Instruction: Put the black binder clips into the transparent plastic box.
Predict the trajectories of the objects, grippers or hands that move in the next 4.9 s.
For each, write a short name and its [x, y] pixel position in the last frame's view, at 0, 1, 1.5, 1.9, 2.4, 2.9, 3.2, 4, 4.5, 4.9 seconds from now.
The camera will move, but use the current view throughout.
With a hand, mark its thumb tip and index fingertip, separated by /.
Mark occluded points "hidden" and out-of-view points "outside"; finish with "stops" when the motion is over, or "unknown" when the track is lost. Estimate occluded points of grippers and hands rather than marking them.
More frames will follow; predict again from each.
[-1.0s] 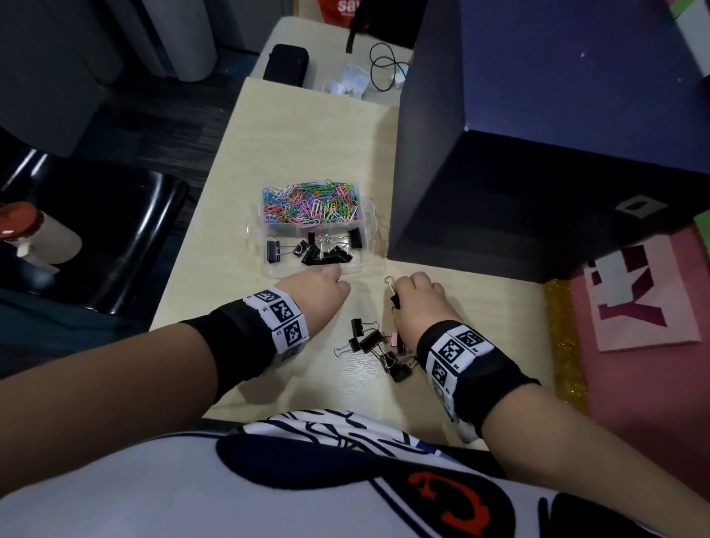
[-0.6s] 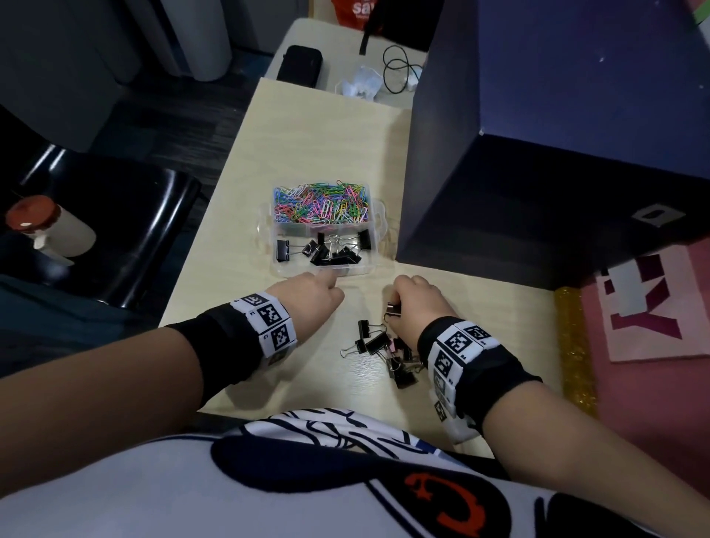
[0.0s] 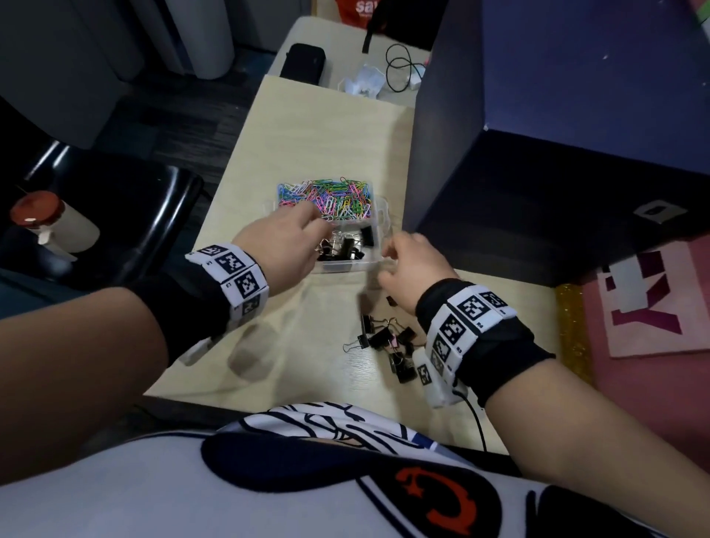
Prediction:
black binder clip: [379, 338] [353, 317] [317, 242] hidden hidden hidden hidden hidden hidden hidden
black binder clip: hidden hidden hidden hidden hidden [362, 312] [362, 312] [377, 283] hidden hidden
black binder clip: [405, 373] [405, 373] [405, 373] [405, 373] [405, 373] [405, 373] [405, 373] [405, 373] [405, 373] [408, 324]
left hand: [315, 249]/[321, 236] [352, 326]/[352, 295] [324, 256]/[316, 225] [334, 332]/[341, 306] [327, 313]/[333, 301] [324, 319]/[328, 307] [324, 252]/[327, 232] [326, 307]/[321, 296] [355, 290]/[363, 278] [373, 326]/[382, 316]
right hand: [383, 268]/[383, 252] [394, 335]/[409, 309] [371, 266]/[387, 239] [374, 307]/[369, 288] [384, 302]/[375, 289] [372, 252]/[367, 248] [367, 291]/[359, 278] [371, 290]/[367, 279] [393, 347]/[413, 341] [397, 352]/[416, 322]

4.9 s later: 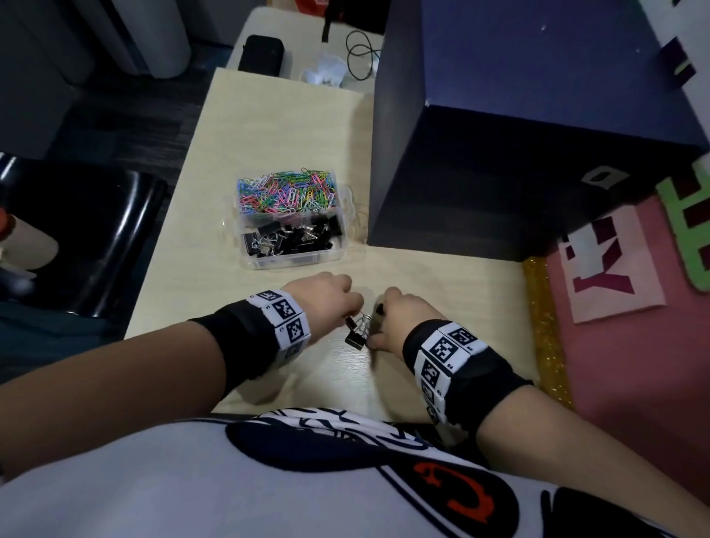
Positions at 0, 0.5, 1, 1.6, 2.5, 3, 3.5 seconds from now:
transparent plastic box: [290, 217] [290, 217] [290, 217] [290, 217] [290, 217] [297, 227] [316, 278]
black binder clip: [355, 339] [355, 339] [328, 319] [341, 306] hidden hidden hidden
black binder clip: [379, 310] [349, 305] [347, 296] hidden hidden hidden hidden
small black binder clip: [351, 324] [351, 324] [351, 324] [309, 313] hidden hidden hidden
left hand: [346, 315]/[354, 304] [283, 297]/[290, 286] [280, 225]/[284, 209] [315, 316]/[311, 301] [283, 254]/[276, 259] [264, 197]/[253, 173] [276, 243]/[259, 255]
right hand: [371, 339]/[388, 307] [342, 311]/[342, 298] [347, 302]/[344, 287] [344, 331]/[354, 294] [320, 249]/[325, 228] [343, 306]/[346, 309] [368, 291]/[372, 303]

